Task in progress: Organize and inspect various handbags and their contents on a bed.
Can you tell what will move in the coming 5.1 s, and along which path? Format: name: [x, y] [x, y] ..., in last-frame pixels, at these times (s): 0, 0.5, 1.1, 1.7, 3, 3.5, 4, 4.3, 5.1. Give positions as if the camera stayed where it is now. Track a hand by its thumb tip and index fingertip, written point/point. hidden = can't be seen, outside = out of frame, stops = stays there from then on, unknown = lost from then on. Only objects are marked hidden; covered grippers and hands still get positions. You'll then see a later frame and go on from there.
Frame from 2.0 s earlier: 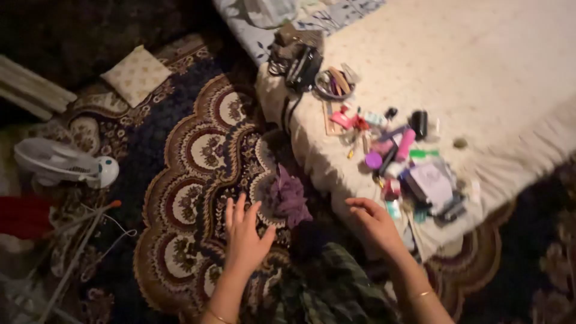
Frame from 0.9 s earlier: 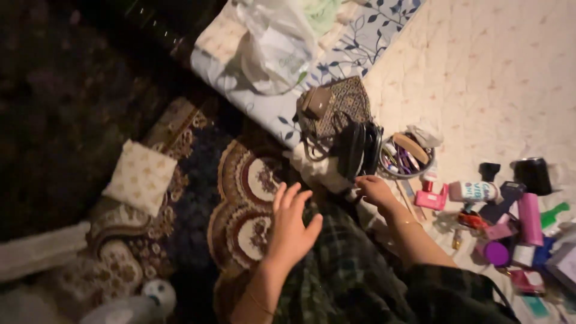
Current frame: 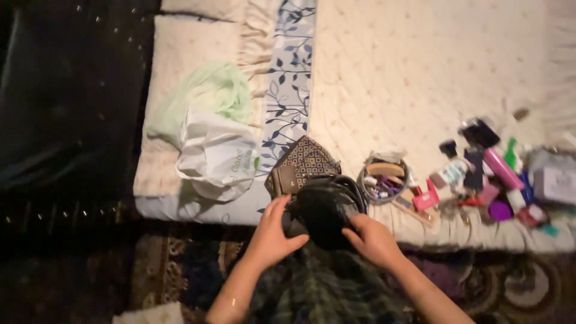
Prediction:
black quilted handbag: [324, 209] [298, 285] [302, 264] [309, 256] [303, 251] [306, 258] [299, 269] [305, 270] [287, 263]
left hand: [301, 235]/[285, 199] [274, 295]/[291, 222] [291, 288]/[285, 219] [288, 281]/[288, 224] [260, 262]/[260, 243] [241, 284]/[257, 220] [243, 271]/[256, 230] [254, 270]/[262, 234] [256, 220]/[279, 242]
right hand: [346, 232]/[354, 230] [306, 318]/[316, 292] [304, 287]/[322, 285] [357, 265]/[344, 263] [360, 269]/[359, 274] [361, 277]/[361, 250] [377, 288]/[377, 271] [366, 298]/[367, 280] outside

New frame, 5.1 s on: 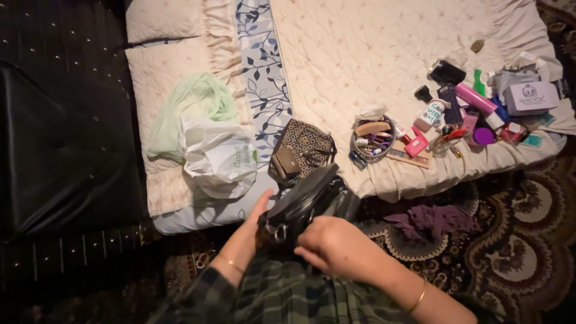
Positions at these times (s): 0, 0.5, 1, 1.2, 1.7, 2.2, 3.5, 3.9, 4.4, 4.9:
black quilted handbag: [306, 207] [313, 201] [313, 202] [317, 201] [317, 203] [327, 195] [347, 200] [353, 185] [359, 188] [344, 199]
left hand: [270, 189]/[295, 203] [284, 184]/[308, 198] [277, 185]/[310, 187] [276, 184]/[310, 188] [286, 169]/[316, 169] [288, 171]/[313, 176] [339, 234]/[348, 183] [348, 218]/[351, 194] [353, 215]/[347, 206] [345, 219]/[346, 206]
right hand: [299, 256]/[309, 250] [368, 172]/[377, 148] [355, 153]/[348, 132] [357, 147]/[355, 132] [363, 172]/[368, 164] [370, 149]/[374, 139] [355, 208]/[350, 211] [353, 207]/[359, 213] [352, 212]/[361, 211] [351, 211]/[350, 216]

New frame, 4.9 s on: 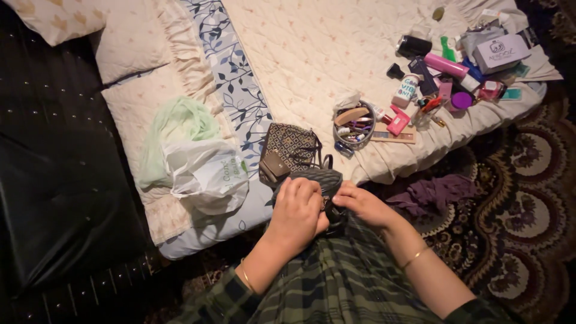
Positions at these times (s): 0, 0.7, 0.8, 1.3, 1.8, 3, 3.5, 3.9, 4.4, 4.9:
black quilted handbag: [322, 192] [328, 176] [330, 182] [330, 195] [330, 192] [355, 182] [359, 192] [360, 198] [354, 189] [326, 199]
left hand: [322, 212]/[319, 198] [324, 213]/[318, 204] [328, 215]/[321, 205] [331, 220]/[326, 206] [328, 214]/[323, 202] [344, 220]/[337, 202] [354, 220]/[352, 216] [351, 221]/[349, 216] [330, 201]/[326, 195] [283, 177]/[279, 173]
right hand: [336, 201]/[336, 207] [331, 206]/[339, 204] [336, 205]/[343, 204] [342, 208]/[344, 211] [345, 200]/[347, 201] [353, 213]/[363, 207] [360, 215]/[367, 208] [373, 202]/[373, 201] [406, 176]/[415, 170] [354, 255]/[341, 239]

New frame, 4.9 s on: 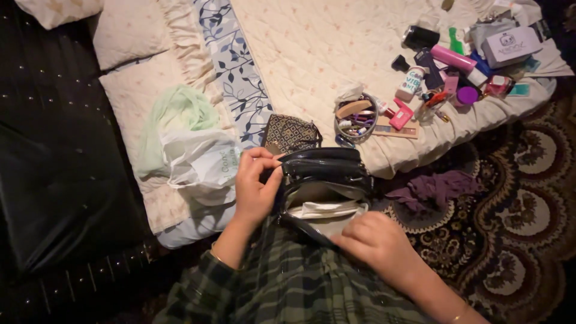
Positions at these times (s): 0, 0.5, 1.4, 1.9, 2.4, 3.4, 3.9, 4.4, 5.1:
black quilted handbag: [324, 193] [338, 195] [296, 187] [265, 203] [287, 206] outside outside outside outside
left hand: [281, 170]/[277, 166] [300, 239]/[288, 164] [292, 217]/[258, 162] [266, 229]/[238, 173] [282, 232]/[267, 171] [518, 267]/[574, 210] outside outside outside
right hand: [351, 252]/[338, 235] [363, 238]/[364, 224] [305, 216]/[285, 202] [273, 228]/[271, 220] [286, 237]/[291, 219] outside outside outside outside

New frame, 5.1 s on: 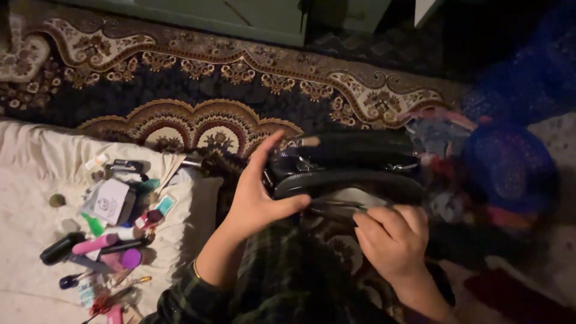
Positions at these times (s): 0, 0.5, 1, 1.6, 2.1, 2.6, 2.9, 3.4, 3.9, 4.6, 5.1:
black quilted handbag: [347, 178] [356, 46] outside outside outside outside outside outside outside outside outside
left hand: [307, 203]/[279, 131] [315, 63]/[295, 30] outside outside outside outside outside outside outside outside outside
right hand: [358, 219]/[355, 215] [363, 82]/[361, 80] [347, 11]/outside outside outside outside outside outside/[326, 14] [384, 5]/[388, 1] outside outside

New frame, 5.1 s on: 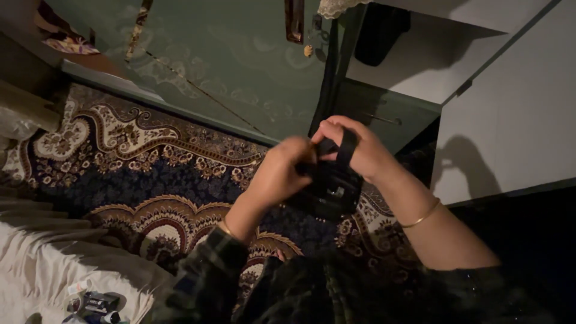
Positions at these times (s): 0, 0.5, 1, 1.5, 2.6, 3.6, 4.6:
black quilted handbag: [324, 189] [323, 193] [334, 191] [363, 187] [419, 55] [423, 50] hidden
left hand: [305, 176]/[311, 158] [311, 164]/[309, 155] [340, 174]/[341, 151] [310, 164]/[332, 159] [354, 113]/[368, 126] [375, 114]/[375, 124] [305, 223]/[272, 221]
right hand: [326, 124]/[318, 139] [359, 137]/[344, 146] [341, 181]/[337, 166] [413, 144]/[405, 147] [439, 48]/[447, 40] [448, 21]/[457, 18] [329, 170]/[322, 164]

